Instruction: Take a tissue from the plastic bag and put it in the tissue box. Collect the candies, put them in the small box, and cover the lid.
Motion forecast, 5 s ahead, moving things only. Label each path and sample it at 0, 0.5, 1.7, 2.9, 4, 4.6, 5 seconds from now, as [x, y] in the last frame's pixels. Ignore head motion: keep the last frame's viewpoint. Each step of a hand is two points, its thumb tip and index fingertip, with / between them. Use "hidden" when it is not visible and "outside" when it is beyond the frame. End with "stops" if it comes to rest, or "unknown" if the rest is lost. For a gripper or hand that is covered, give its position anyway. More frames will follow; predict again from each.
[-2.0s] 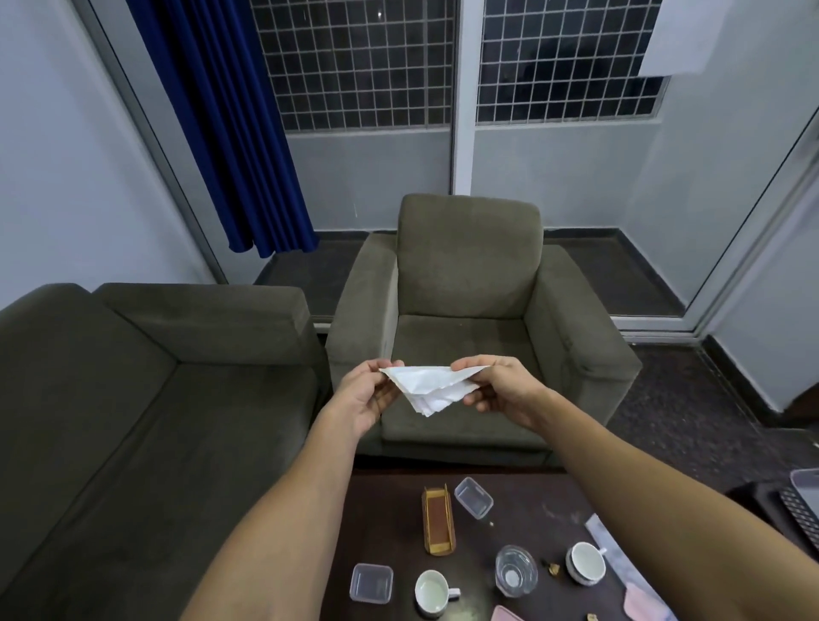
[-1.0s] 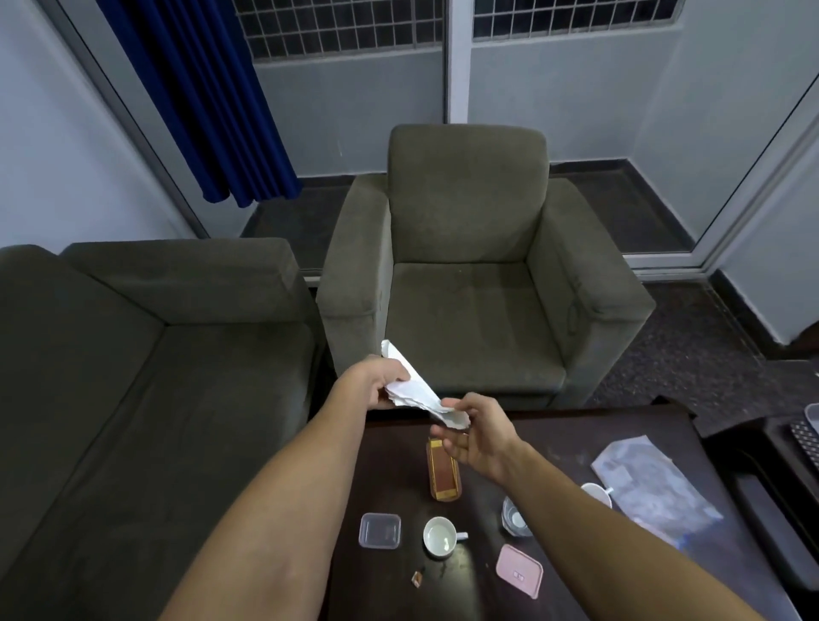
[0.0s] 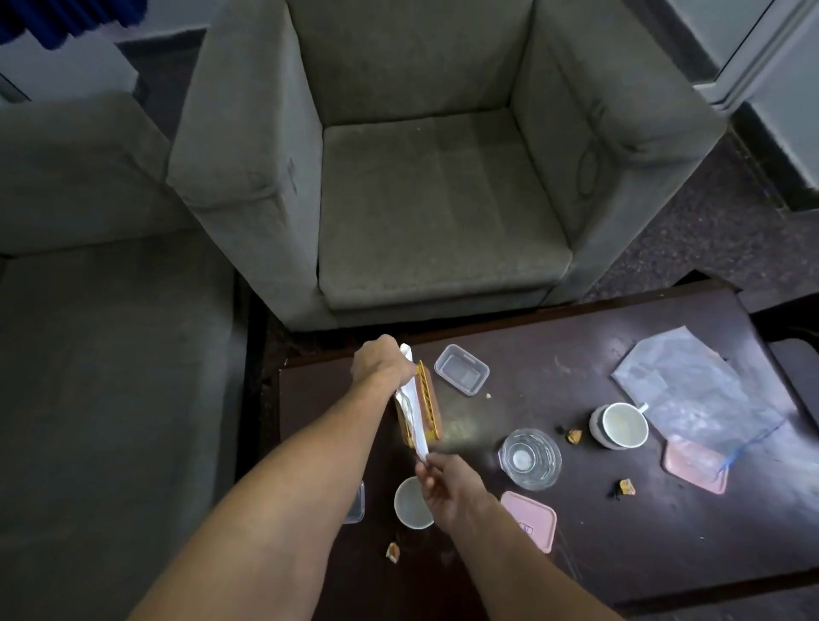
clear zip bag with blue seal: [695, 396] [695, 396] [695, 396] [695, 396] [695, 396] [678, 384] [682, 391]
left hand: [405, 367]/[397, 366] [410, 360]/[402, 361] [401, 344]/[388, 357] outside [786, 378]/[772, 376] [754, 389]/[743, 382] [766, 380]/[755, 371]
right hand: [421, 467]/[416, 467] [426, 450]/[423, 451] [444, 448]/[444, 445] outside outside/[817, 405] [780, 415]/[799, 414] [777, 419]/[786, 421]

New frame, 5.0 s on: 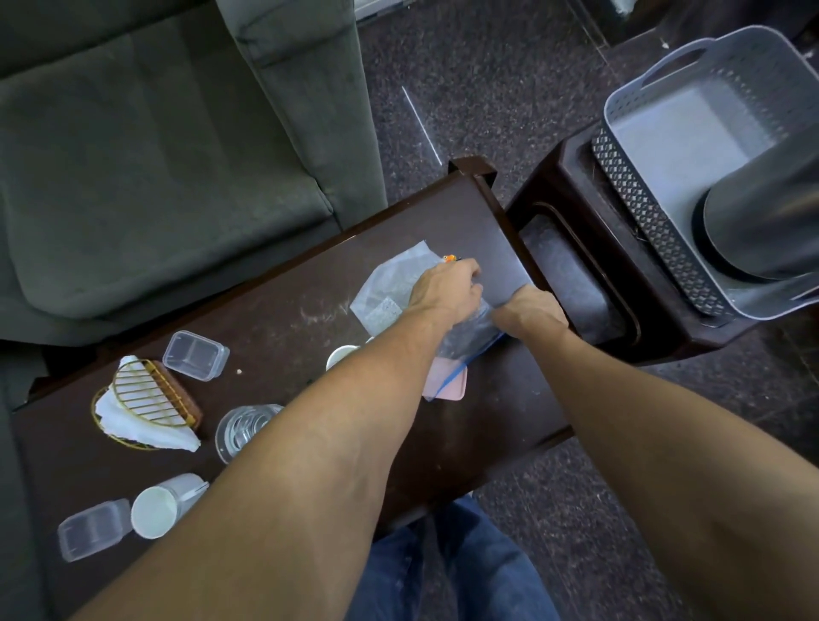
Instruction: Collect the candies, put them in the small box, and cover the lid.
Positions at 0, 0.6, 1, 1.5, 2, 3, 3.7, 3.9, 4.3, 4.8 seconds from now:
clear zip bag with blue seal: [425, 307] [400, 270] hidden hidden hidden hidden outside outside [793, 7] [768, 32]
left hand: [474, 280]/[475, 269] [401, 201]/[389, 176] unknown
right hand: [500, 313]/[518, 308] [386, 179]/[399, 152] unknown

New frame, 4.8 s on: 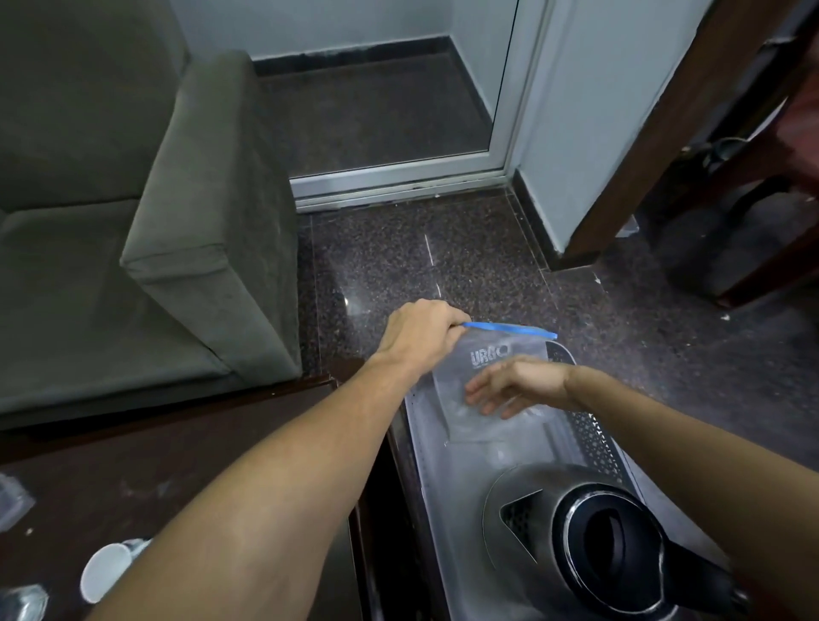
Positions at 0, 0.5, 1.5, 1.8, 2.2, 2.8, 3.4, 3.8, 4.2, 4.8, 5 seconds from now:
small clear plastic box: [12, 502] [12, 502] [12, 502] [12, 502] [12, 502] [12, 502] [12, 502] [12, 502] [2, 496] [44, 476] [70, 495]
left hand: [462, 322]/[465, 328] [468, 331]/[468, 329] [425, 340]/[411, 302] [197, 354]/[197, 344] outside outside outside outside outside [13, 499]/[21, 483] [41, 518]/[48, 503]
right hand: [487, 395]/[468, 394] [476, 395]/[459, 390] [525, 342]/[511, 363] [228, 325]/[222, 336] outside outside outside outside [1, 495]/[33, 484] [43, 488]/[48, 509] [72, 508]/[80, 536]

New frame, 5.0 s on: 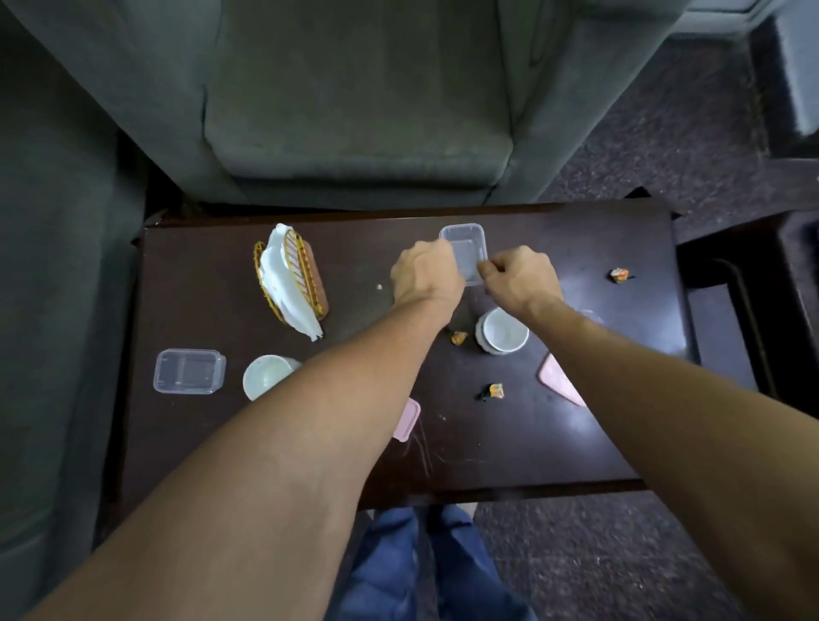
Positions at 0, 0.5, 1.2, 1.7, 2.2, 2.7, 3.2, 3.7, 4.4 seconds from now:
small clear plastic box: [463, 253] [582, 294] [606, 326] stops
orange wrapped candy: [619, 275] [619, 275] [619, 275] [620, 281] [620, 288] [609, 309] [599, 329] stops
yellow and green wrapped candy: [458, 337] [458, 337] [458, 337] hidden hidden hidden hidden hidden [598, 304]
left hand: [446, 267]/[436, 257] [558, 296]/[550, 281] [593, 307]/[577, 300] [613, 264]/[600, 262] [560, 248]/[555, 242] [484, 304]/[488, 286] [462, 356]/[456, 331] [462, 336]/[457, 316] [601, 306]/[596, 295]
right hand: [488, 262]/[492, 290] [609, 304]/[602, 330] [635, 309]/[633, 338] [621, 275]/[628, 271] [621, 290]/[622, 286] [575, 331]/[572, 332] [485, 395]/[487, 380] [515, 377]/[516, 374] [615, 337]/[613, 330]

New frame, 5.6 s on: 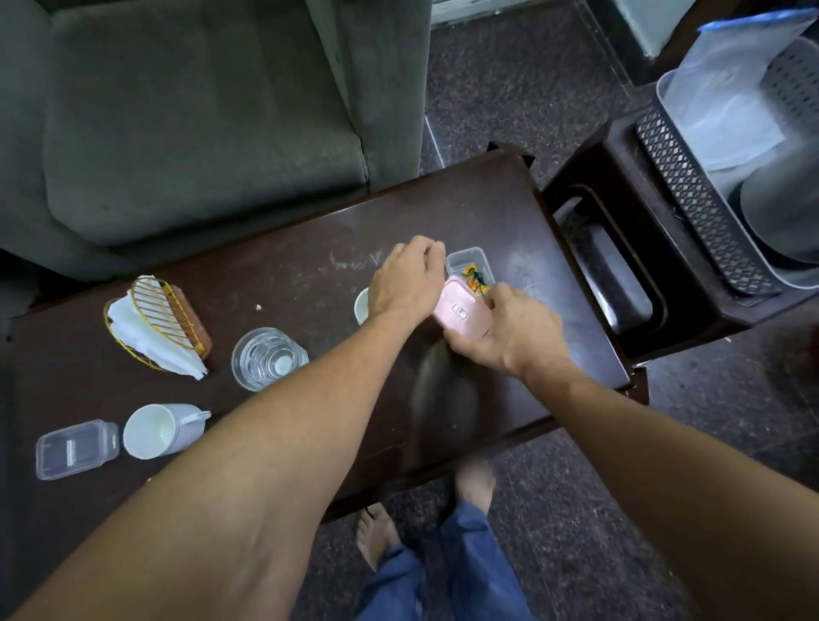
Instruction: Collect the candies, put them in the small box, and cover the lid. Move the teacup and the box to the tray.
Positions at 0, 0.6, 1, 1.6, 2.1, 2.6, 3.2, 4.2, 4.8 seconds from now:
small clear plastic box: [470, 273] [473, 279] [471, 272] [477, 281] [478, 285] [477, 282] [476, 281] [467, 288] [453, 278]
pink plastic lid: [461, 309] [473, 274] [471, 266] [477, 276] [478, 280] [477, 278] [476, 276] [467, 282] [452, 272]
left hand: [437, 244]/[437, 256] [450, 255]/[457, 252] [448, 247]/[453, 237] [452, 264]/[461, 260] [456, 265]/[461, 266] [460, 265]/[456, 268] [453, 269]/[458, 269] [325, 264]/[336, 259] [370, 284]/[380, 278]
right hand: [448, 330]/[490, 309] [455, 286]/[496, 287] [454, 277]/[495, 279] [464, 292]/[500, 288] [468, 297]/[500, 292] [467, 298]/[493, 292] [466, 302]/[492, 293] [365, 297]/[379, 282] [439, 297]/[459, 286]

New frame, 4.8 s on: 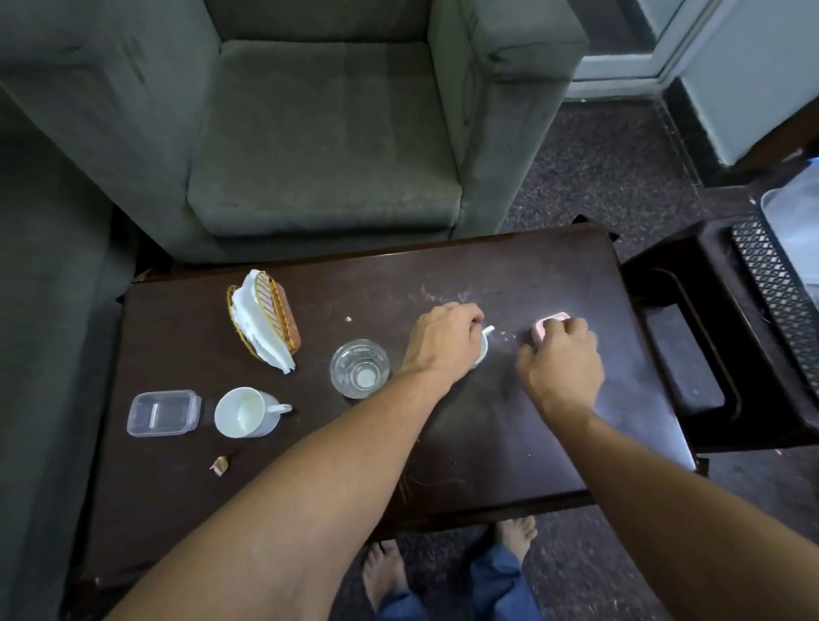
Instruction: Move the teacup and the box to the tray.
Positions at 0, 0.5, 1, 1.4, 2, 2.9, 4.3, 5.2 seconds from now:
pink plastic lid: [550, 328] [563, 339] [562, 342] [562, 342] [562, 342] [562, 342] hidden hidden
white patterned teacup: [479, 346] [479, 346] [473, 343] [460, 343] [431, 346] [732, 187] outside outside
plain white teacup: [246, 412] [246, 412] [246, 412] [246, 412] [259, 413] [589, 206] outside outside
left hand: [474, 322]/[481, 318] [545, 315]/[545, 315] [466, 282]/[468, 280] [356, 303]/[357, 297] [261, 444]/[253, 386] [633, 229]/[594, 199] outside outside
right hand: [531, 348]/[550, 341] [546, 361]/[580, 352] [454, 362]/[477, 321] [447, 359]/[471, 331] [420, 363]/[447, 330] [705, 208]/[731, 179] outside outside

